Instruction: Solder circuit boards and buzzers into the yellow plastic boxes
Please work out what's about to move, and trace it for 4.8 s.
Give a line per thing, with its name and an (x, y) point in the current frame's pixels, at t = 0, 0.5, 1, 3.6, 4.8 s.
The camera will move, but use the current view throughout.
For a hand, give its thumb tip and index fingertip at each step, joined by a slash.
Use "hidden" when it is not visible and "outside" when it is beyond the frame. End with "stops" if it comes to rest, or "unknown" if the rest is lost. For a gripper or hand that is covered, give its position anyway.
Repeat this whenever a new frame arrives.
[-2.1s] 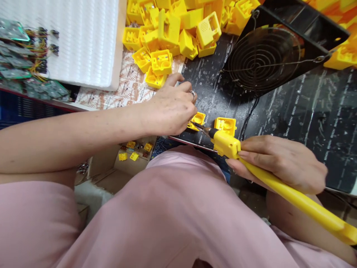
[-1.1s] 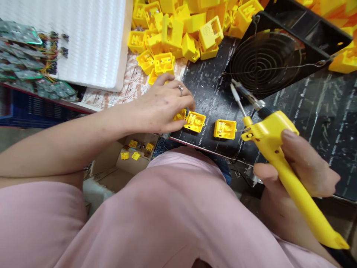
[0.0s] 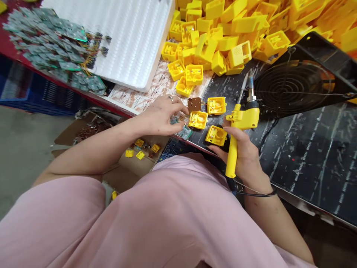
yellow soldering gun: (239, 125) (238, 125) hidden (266, 174) hidden
left hand: (183, 121)/(186, 116) (179, 112)/(178, 113) (204, 122)/(205, 123) (211, 128)/(200, 131) (209, 129)/(198, 131)

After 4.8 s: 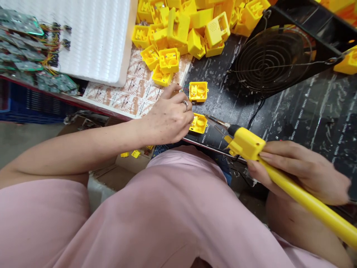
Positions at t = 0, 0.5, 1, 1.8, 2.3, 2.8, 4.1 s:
yellow soldering gun: hidden (283, 136) (271, 132) (257, 128) (259, 121) (243, 119) (224, 111)
yellow plastic box: (169, 60) (169, 60) (169, 60) (169, 60) (207, 93) (187, 119) (187, 119)
yellow plastic box: (162, 76) (162, 76) (162, 76) (162, 76) (208, 113) (220, 129) (208, 124)
yellow plastic box: (151, 57) (151, 57) (151, 57) (151, 57) (187, 87) (177, 99) (176, 102)
left hand: (191, 119)/(182, 122) (190, 120)/(183, 123) (174, 124)/(181, 78) (148, 100)/(151, 84) (193, 115)/(210, 100) (184, 105)/(203, 82) (170, 105)/(185, 99)

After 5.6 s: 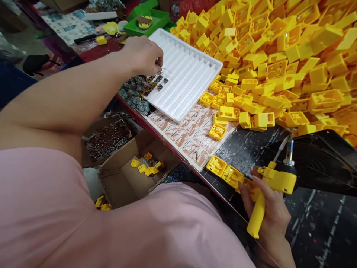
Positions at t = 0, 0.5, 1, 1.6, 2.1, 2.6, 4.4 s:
yellow soldering gun: (272, 182) (245, 163) (231, 159) (229, 160) (235, 164) hidden hidden
left hand: (158, 65)/(156, 64) (171, 58)/(163, 54) (164, 75)/(162, 76) (171, 71)/(172, 78) (196, 143)/(193, 144) (204, 151)/(206, 152) (213, 153)/(207, 152)
right hand: (240, 181)/(254, 173) (214, 173)/(224, 162) (213, 168)/(217, 158) (215, 168)/(214, 158) (219, 171)/(219, 161) unknown

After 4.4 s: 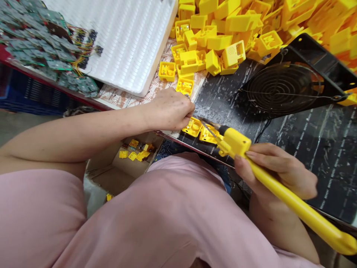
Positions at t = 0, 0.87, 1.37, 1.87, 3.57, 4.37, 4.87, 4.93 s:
yellow soldering gun: hidden (242, 147) (248, 152) (229, 161) (243, 126) (242, 116) (254, 106) (256, 103)
small circuit board with wires: hidden hidden hidden hidden hidden (169, 94) (209, 116) (211, 116)
left hand: (185, 116)/(181, 117) (187, 116)/(188, 116) (180, 125)/(176, 127) (182, 126)/(180, 127) (95, 53)/(93, 50) (190, 62)/(174, 69) (209, 93)/(201, 94) (202, 93)/(196, 91)

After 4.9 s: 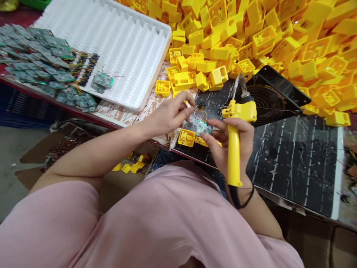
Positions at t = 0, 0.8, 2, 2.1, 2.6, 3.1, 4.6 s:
yellow soldering gun: (238, 117) (238, 126) (240, 164) (240, 167) (247, 165) (246, 164) (235, 168)
small circuit board with wires: (203, 127) (198, 134) hidden hidden hidden hidden hidden
left hand: (195, 108)/(190, 106) (208, 126)/(210, 129) (194, 132)/(192, 132) (194, 132)/(192, 132) (195, 131)/(191, 132) (193, 132)/(191, 132) (193, 136)/(190, 137)
right hand: (201, 137)/(222, 123) (194, 143)/(213, 129) unknown

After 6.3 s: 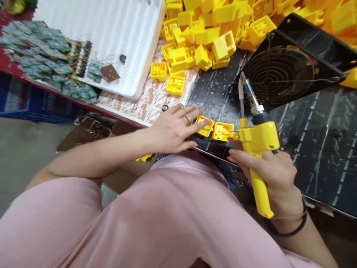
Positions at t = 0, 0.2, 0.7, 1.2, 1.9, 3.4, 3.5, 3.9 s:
yellow soldering gun: hidden (244, 123) (239, 122) (243, 120) (220, 107) (311, 147) (299, 148) (262, 152)
yellow plastic box: (205, 126) (186, 135) hidden hidden hidden hidden hidden hidden
yellow plastic box: (223, 132) (221, 132) (215, 131) (218, 131) (215, 135) stops
yellow plastic box: (175, 85) (175, 85) (183, 99) (200, 121) stops
brown circuit board with buzzer: (110, 73) (110, 73) (110, 73) (135, 88) (173, 111) hidden hidden hidden
left hand: (196, 136)/(203, 119) (178, 142)/(184, 134) (183, 106)/(187, 93) (149, 80)/(150, 72) (181, 94)/(172, 100) (188, 115)/(190, 116) (190, 115)/(190, 117) (188, 118)/(188, 120)

